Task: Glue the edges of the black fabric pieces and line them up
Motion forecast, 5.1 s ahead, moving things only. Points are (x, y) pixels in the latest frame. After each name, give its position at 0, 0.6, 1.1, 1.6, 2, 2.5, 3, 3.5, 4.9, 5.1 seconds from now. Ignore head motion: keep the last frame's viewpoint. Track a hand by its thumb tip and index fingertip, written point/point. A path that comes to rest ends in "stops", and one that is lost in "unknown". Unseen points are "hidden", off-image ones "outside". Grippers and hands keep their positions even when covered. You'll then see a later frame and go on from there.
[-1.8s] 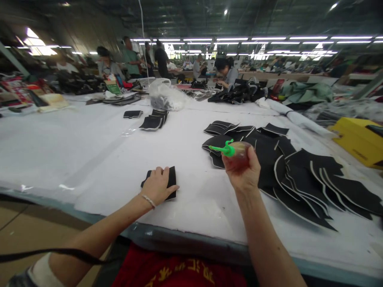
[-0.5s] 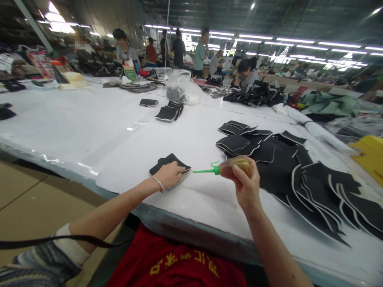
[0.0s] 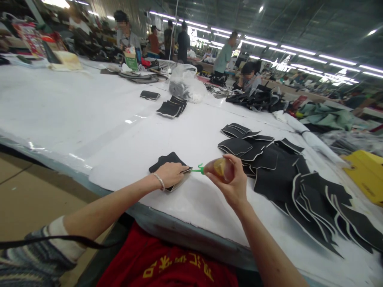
glue bottle with green nozzle: (218, 169) (214, 169) (214, 170) (206, 180) (207, 180) (208, 181) (213, 179) (216, 179) (298, 175) (304, 173)
small stack of black fabric pieces: (171, 169) (171, 170) (171, 170) (170, 171) (171, 170) (171, 171) (171, 171) (171, 170) (170, 115) (170, 109)
right hand: (208, 173)/(223, 157) (204, 173)/(218, 158) (205, 174)/(218, 160) (200, 182)/(212, 166) (199, 185)/(211, 168) (202, 186)/(214, 169) (207, 180)/(220, 165) (219, 174)/(220, 169) (290, 173)/(278, 160) (304, 169)/(286, 157)

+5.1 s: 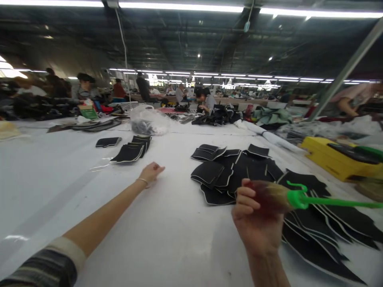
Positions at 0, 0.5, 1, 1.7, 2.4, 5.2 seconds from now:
glue bottle with green nozzle: (272, 199) (291, 203) (271, 199) (237, 201) (227, 207) (196, 222)
small stack of black fabric pieces: (207, 172) (211, 173) (150, 223) (145, 237) (144, 236) hidden
left hand: (164, 168)/(161, 167) (196, 178)/(204, 173) (141, 227)/(134, 202) (154, 244)/(152, 233) (156, 229)/(157, 228) unknown
right hand: (269, 194)/(250, 182) (302, 198)/(268, 185) (292, 197)/(254, 186) (254, 191)/(227, 193) (233, 201)/(228, 194) (186, 230)/(199, 203)

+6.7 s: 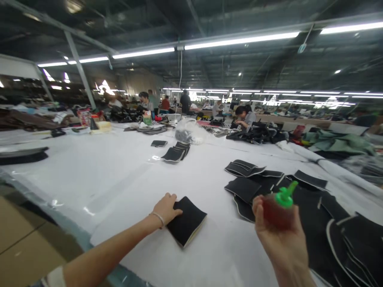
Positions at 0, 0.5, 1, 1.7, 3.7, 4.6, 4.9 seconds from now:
glue bottle with green nozzle: (279, 210) (310, 221) (352, 236) outside (264, 216) (256, 214) (256, 216)
small stack of black fabric pieces: (185, 220) (176, 182) (170, 157) stops
small stack of black fabric pieces: (238, 169) (238, 169) (238, 169) (242, 169) (192, 235) (189, 229) (191, 230)

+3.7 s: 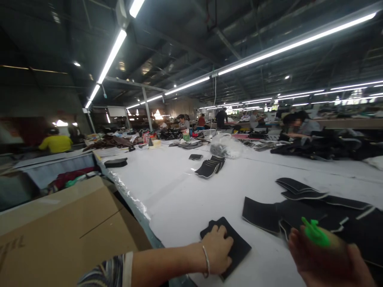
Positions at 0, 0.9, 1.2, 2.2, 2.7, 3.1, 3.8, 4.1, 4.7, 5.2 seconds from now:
glue bottle with green nozzle: (326, 251) (310, 244) (310, 247) (302, 258) (275, 249) (278, 250) (280, 253) (280, 259) (274, 269) (271, 273)
small stack of black fabric pieces: (227, 246) (227, 240) (229, 242) (223, 235) (220, 235) (220, 235) (221, 236) stops
left hand: (235, 266)/(234, 247) (234, 260)/(234, 251) (237, 263)/(235, 251) (235, 247)/(240, 252) (236, 248)/(240, 250) stops
right hand: (348, 246)/(322, 233) (333, 241)/(302, 232) (336, 241)/(300, 231) (293, 254)/(309, 242) (261, 250)/(277, 231) (265, 250)/(280, 233) (267, 251)/(285, 238) (268, 255)/(283, 243) (264, 268)/(278, 250) (263, 273)/(277, 252)

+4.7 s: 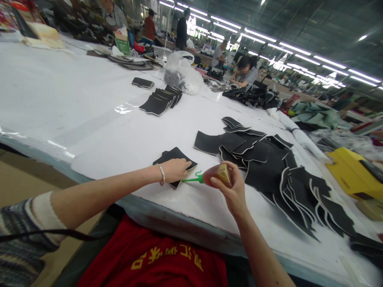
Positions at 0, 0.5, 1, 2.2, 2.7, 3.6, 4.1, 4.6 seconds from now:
glue bottle with green nozzle: (216, 177) (214, 179) (223, 171) (221, 176) (216, 182) (269, 166) (276, 167) (283, 169)
small stack of black fabric pieces: (175, 166) (175, 166) (175, 166) (176, 166) (175, 166) (174, 170) (150, 106) (156, 104)
left hand: (186, 170)/(190, 167) (186, 171)/(189, 167) (186, 171)/(190, 167) (185, 170)/(190, 164) (185, 170)/(191, 165) (170, 159)/(165, 155) (145, 102)/(145, 106) (178, 120)/(176, 127)
right hand: (210, 179)/(220, 165) (209, 182)/(219, 166) (216, 175)/(228, 162) (219, 173)/(224, 167) (215, 180)/(219, 173) (280, 166)/(264, 157) unknown

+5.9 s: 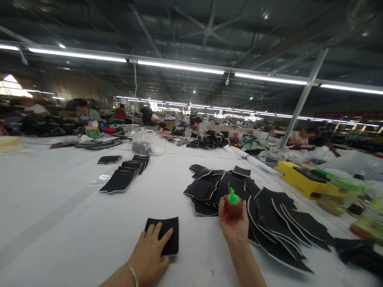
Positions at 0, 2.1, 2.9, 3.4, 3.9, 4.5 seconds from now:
glue bottle with green nozzle: (233, 207) hidden hidden (189, 219) (173, 220) (176, 220)
small stack of black fabric pieces: (162, 236) hidden hidden (134, 241) stops

